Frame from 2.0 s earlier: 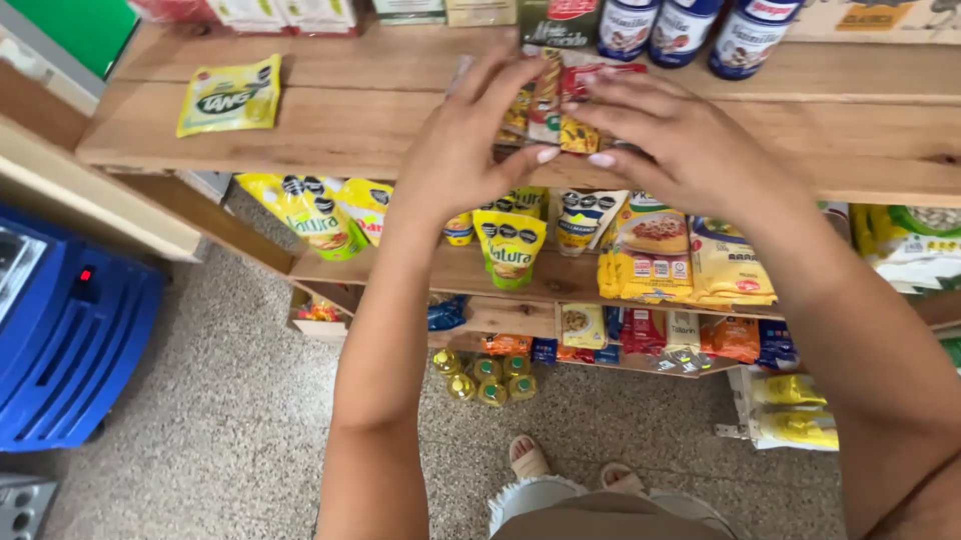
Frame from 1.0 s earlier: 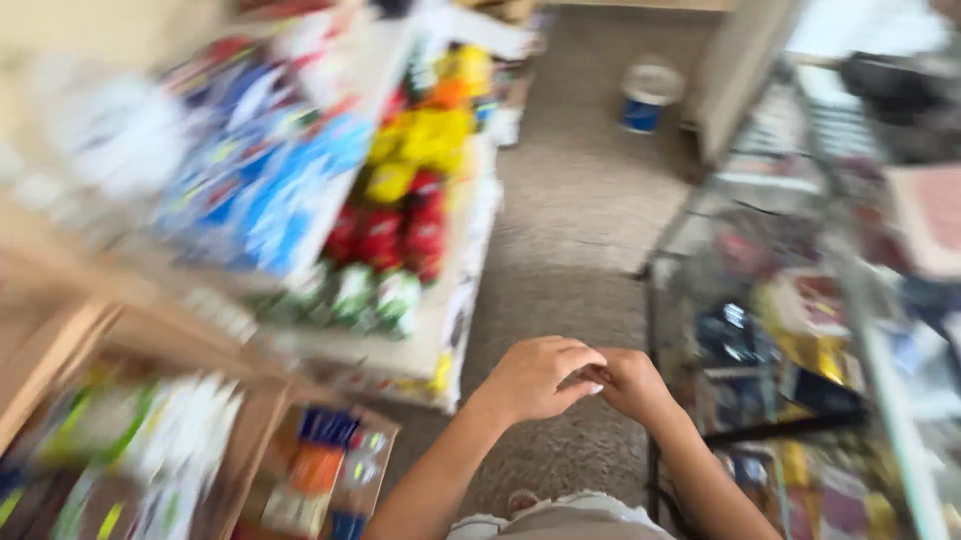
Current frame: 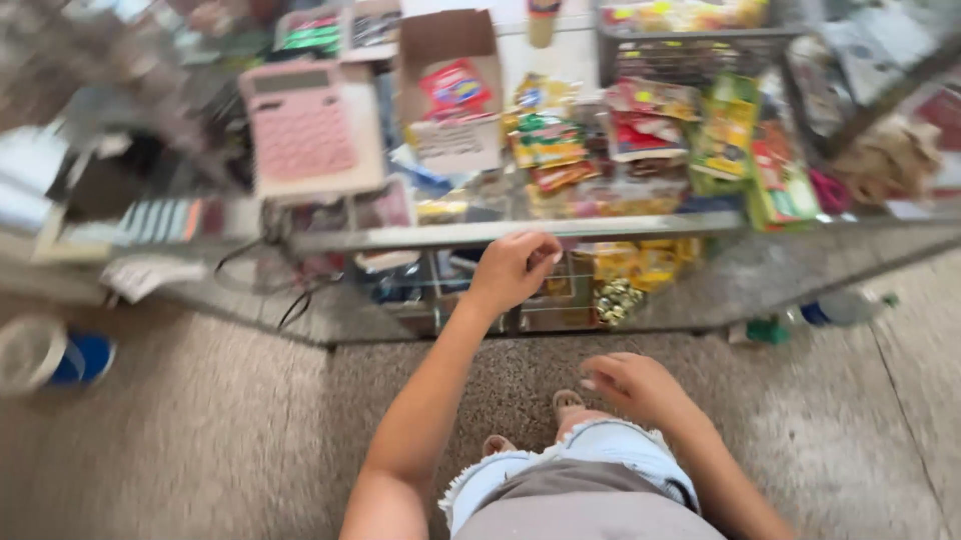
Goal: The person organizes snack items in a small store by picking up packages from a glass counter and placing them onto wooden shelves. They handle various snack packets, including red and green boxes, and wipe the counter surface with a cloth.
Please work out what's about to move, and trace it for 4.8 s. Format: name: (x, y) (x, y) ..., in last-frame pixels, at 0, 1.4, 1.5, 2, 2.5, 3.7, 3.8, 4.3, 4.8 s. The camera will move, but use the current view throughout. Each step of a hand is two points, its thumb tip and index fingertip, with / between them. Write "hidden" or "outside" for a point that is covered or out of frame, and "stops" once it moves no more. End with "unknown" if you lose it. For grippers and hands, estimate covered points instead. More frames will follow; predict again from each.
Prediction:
beige and red Levex yeast packet: hidden (626, 78) (622, 76) (631, 70) (603, 80) (558, 109) (557, 115) (757, 207) outside
red Pizzas Panes yeast packet: (655, 99) (654, 100) (676, 91) (659, 87) (644, 94) (656, 301) (651, 273) (799, 277) outside
left hand: (554, 259)/(557, 253) (609, 87)/(606, 47) (601, 77)/(602, 57) (601, 63)/(647, 63) (627, 90)/(630, 91) (544, 124)/(523, 102) (543, 127)/(526, 113) (733, 192)/(736, 162) outside
right hand: (593, 384)/(587, 374) (658, 103)/(666, 81) (678, 83)/(684, 76) (673, 76)/(692, 90) (681, 103)/(713, 84) (661, 284)/(654, 273) (658, 263)/(664, 251) (819, 254)/(857, 238) outside

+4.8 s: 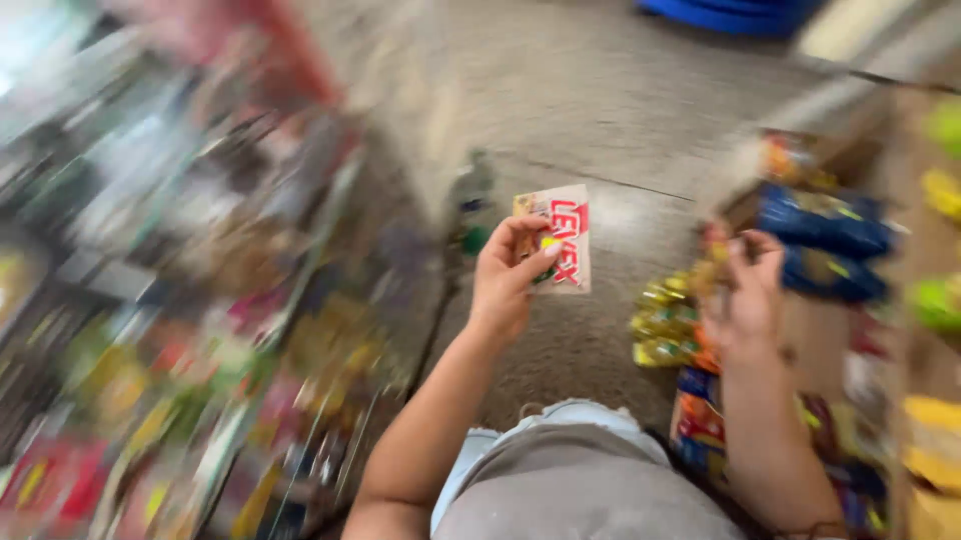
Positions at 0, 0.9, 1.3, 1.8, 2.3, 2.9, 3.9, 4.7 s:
beige and red Levex yeast packet: (553, 237) outside outside outside outside hidden hidden hidden
red Pizzas Panes yeast packet: (715, 270) outside outside outside outside hidden hidden hidden
left hand: (557, 251)/(542, 227) outside outside outside outside outside outside (107, 436)/(65, 433)
right hand: (732, 245)/(749, 240) outside outside outside outside outside outside outside

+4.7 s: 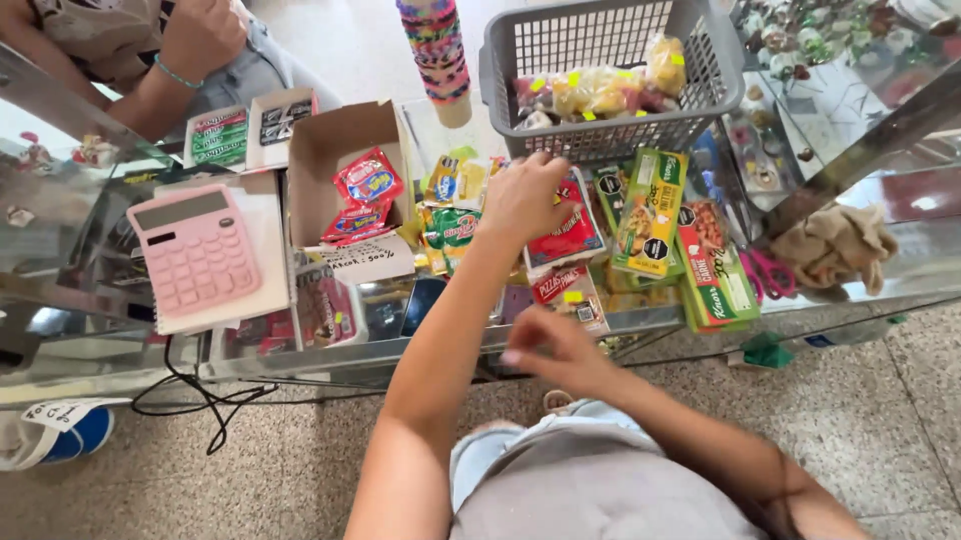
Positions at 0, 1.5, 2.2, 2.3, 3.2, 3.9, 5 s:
red Pizzas Panes yeast packet: (571, 297) (621, 311) (565, 224) (568, 223) (570, 220) (636, 159) (587, 164)
red Royal baking powder packet: (565, 225) (536, 246) (520, 278) (522, 280) (531, 278) (549, 241) (575, 259)
dark brown Levex packet: hidden (542, 249) (542, 249) (542, 249) (542, 249) (540, 214) (466, 223)
left hand: (572, 210)/(562, 179) (543, 231)/(536, 212) (520, 259)/(511, 242) (522, 260)/(514, 243) (526, 257)/(512, 237) (541, 200)/(525, 201) (516, 172)/(550, 170)
right hand: (506, 361)/(509, 342) (620, 321)/(620, 305) (564, 258)/(563, 217) (575, 256)/(549, 182) (596, 249)/(560, 182) (642, 183)/(632, 141) (575, 189)/(587, 129)

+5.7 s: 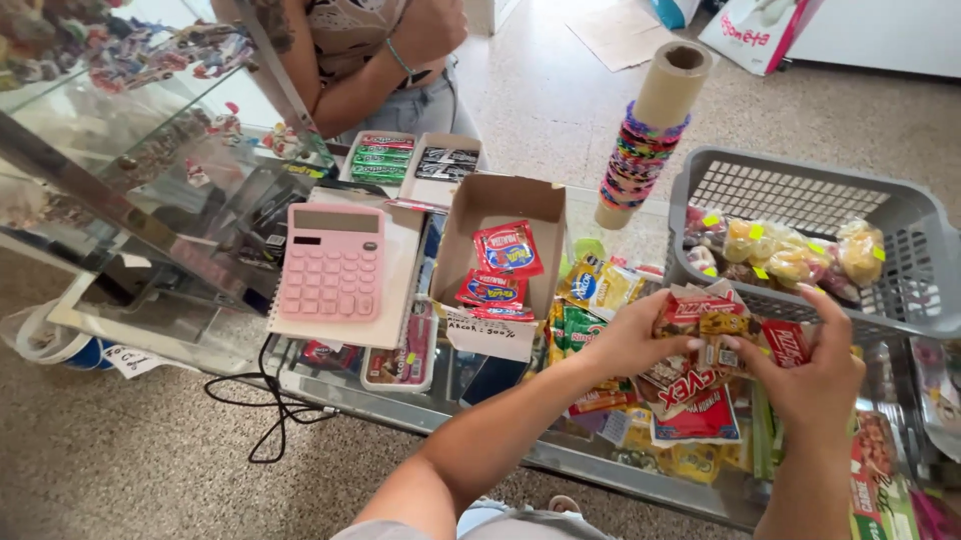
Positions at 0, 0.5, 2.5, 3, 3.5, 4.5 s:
red Pizzas Panes yeast packet: (758, 333) (751, 333) hidden hidden outside outside
dark brown Levex packet: (688, 376) (684, 377) hidden hidden outside outside
red Pizzas Panes yeast packet: (695, 307) (703, 306) (716, 354) (719, 347) outside hidden
left hand: (702, 342)/(697, 308) (691, 343)/(672, 314) (698, 367)/(674, 337) (716, 325)/(687, 333) outside unknown

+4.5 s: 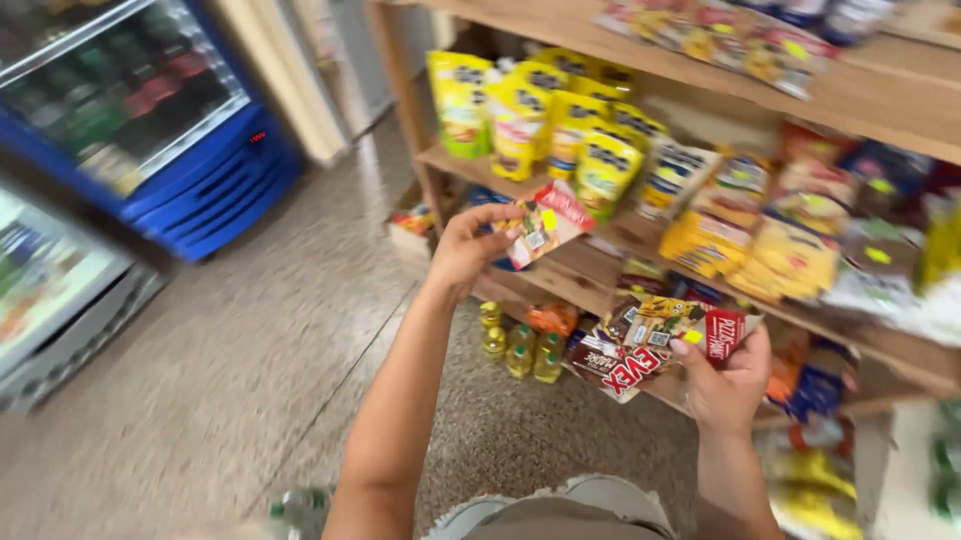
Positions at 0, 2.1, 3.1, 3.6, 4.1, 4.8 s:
red Pizzas Panes yeast packet: (691, 327) outside outside outside (852, 103) (867, 70)
dark brown Levex packet: (619, 357) (960, 24) hidden hidden outside outside
left hand: (518, 231)/(520, 210) (875, 23)/(914, 12) unknown
right hand: (678, 343)/(728, 323) outside outside outside (872, 90)/(872, 77) outside

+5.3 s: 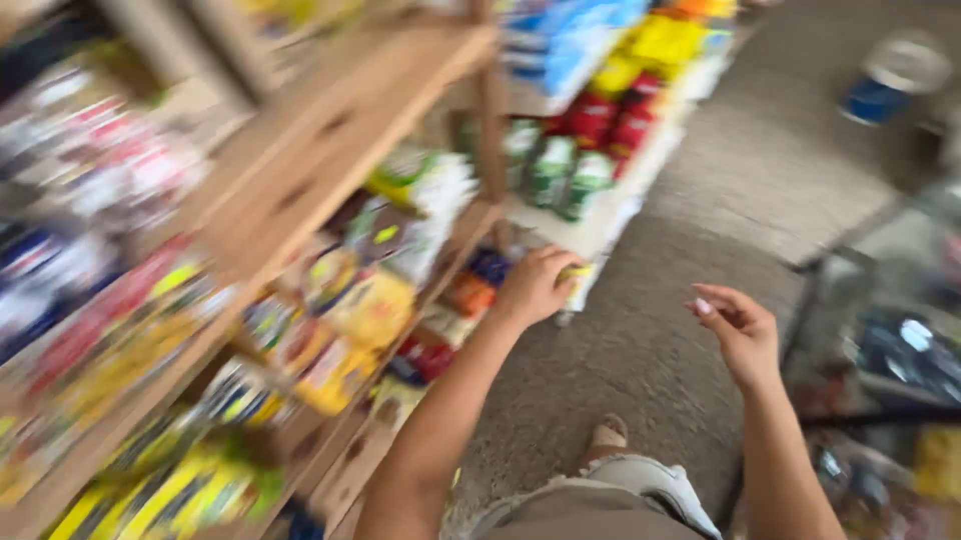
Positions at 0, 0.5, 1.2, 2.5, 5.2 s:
left hand: (579, 277)/(583, 266) (932, 313)/(947, 306) outside outside outside
right hand: (698, 304)/(700, 285) outside outside outside unknown

